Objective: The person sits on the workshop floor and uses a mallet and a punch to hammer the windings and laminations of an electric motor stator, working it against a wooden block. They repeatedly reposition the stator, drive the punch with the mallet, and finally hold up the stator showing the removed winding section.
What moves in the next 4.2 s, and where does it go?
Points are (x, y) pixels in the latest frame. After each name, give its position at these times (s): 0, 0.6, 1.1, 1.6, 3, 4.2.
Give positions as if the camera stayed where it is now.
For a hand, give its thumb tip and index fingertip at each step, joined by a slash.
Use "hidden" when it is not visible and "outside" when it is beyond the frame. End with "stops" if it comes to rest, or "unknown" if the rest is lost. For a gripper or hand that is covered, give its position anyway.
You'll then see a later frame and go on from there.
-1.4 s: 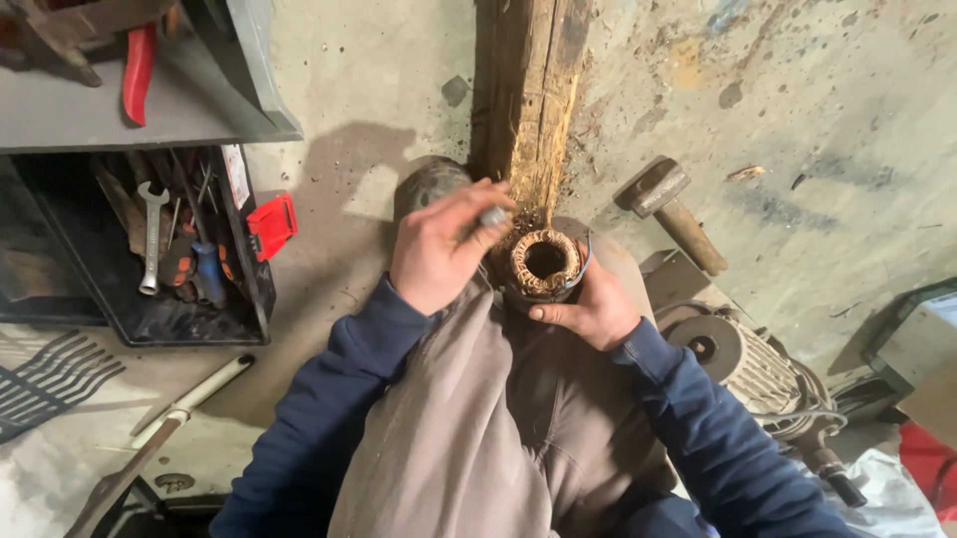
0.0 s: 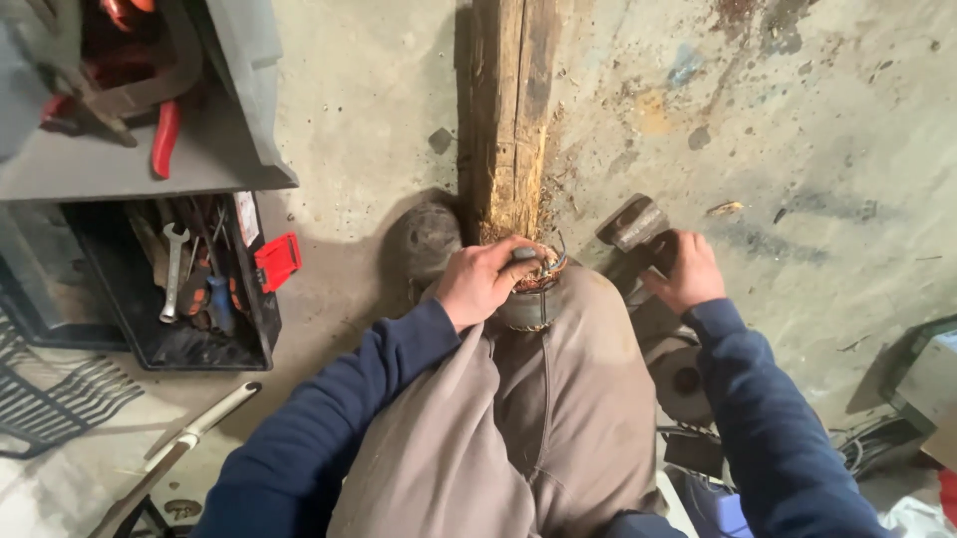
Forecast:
motor stator with copper windings: (529, 290) (528, 291) (531, 304) (525, 297) (540, 269) (549, 281)
steel mallet with wooden handle: (649, 244) (745, 180) (893, 206) (749, 197) (638, 215) (638, 215)
steel punch: (523, 256) (525, 255) (517, 270) (492, 259) (471, 257) (434, 289)
left hand: (533, 262)/(538, 249) (535, 267)/(533, 248) (530, 278)/(529, 263) (505, 264)/(512, 259) (494, 277)/(504, 255) (451, 325)/(499, 254)
right hand: (649, 271)/(669, 234) (745, 266)/(779, 176) (766, 292)/(844, 198) (715, 253)/(749, 204) (508, 305)/(546, 241) (506, 344)/(672, 240)

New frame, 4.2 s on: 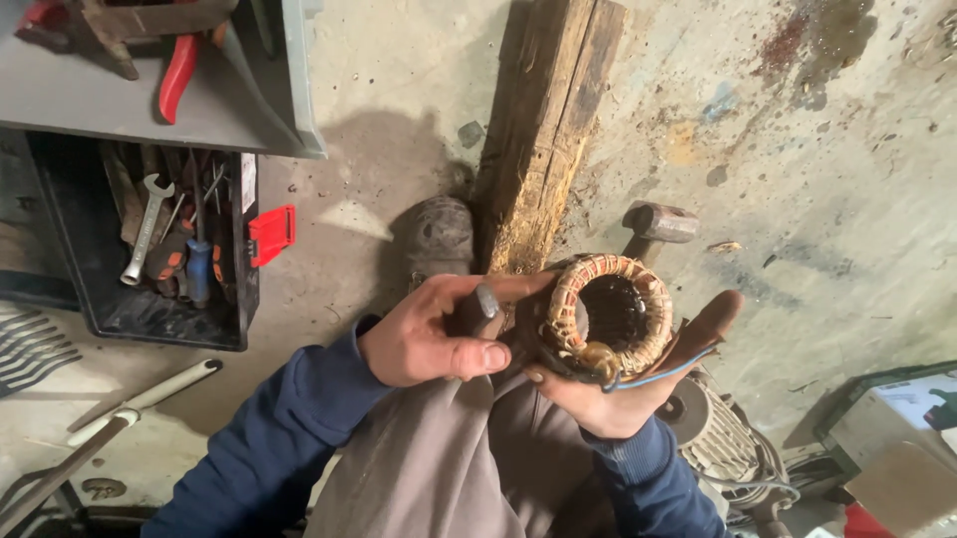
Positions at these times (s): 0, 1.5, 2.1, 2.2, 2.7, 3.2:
motor stator with copper windings: (601, 320) (629, 382) (578, 300) (579, 292) (588, 324) (618, 365)
steel punch: (476, 309) hidden (480, 311) (474, 310) (458, 369) (449, 409)
left hand: (496, 353)/(546, 281) (561, 458)/(574, 254) (556, 393)/(531, 274) (550, 377)/(517, 274) (526, 394)/(511, 326) (526, 417)/(527, 370)
right hand: (541, 377)/(732, 299) (761, 445)/(655, 220) (671, 288)/(598, 238) (670, 267)/(592, 231) (681, 264)/(575, 245) (718, 273)/(595, 300)

